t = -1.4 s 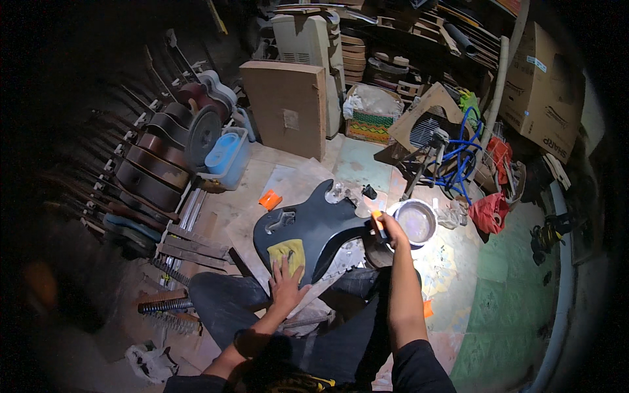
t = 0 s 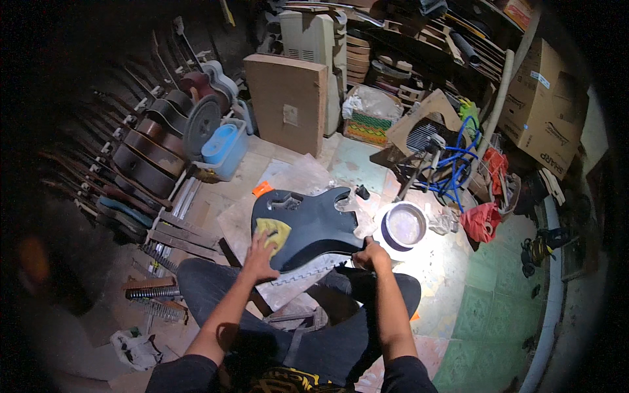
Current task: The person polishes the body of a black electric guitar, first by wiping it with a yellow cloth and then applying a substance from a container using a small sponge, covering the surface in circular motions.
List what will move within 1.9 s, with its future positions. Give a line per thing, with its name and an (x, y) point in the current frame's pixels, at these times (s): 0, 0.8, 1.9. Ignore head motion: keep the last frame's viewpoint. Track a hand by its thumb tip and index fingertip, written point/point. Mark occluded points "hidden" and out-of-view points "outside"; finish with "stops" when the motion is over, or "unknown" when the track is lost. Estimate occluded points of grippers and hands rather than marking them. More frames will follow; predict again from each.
yellow cloth: (271, 234) (282, 225) (280, 226)
orange sandpaper with black sponge block: (362, 259) (337, 281) (319, 289)
left hand: (276, 273)/(276, 247) (300, 253)/(296, 236) (314, 286)/(314, 275)
right hand: (355, 259)/(367, 241) (340, 274)/(335, 273) (334, 279)/(324, 278)

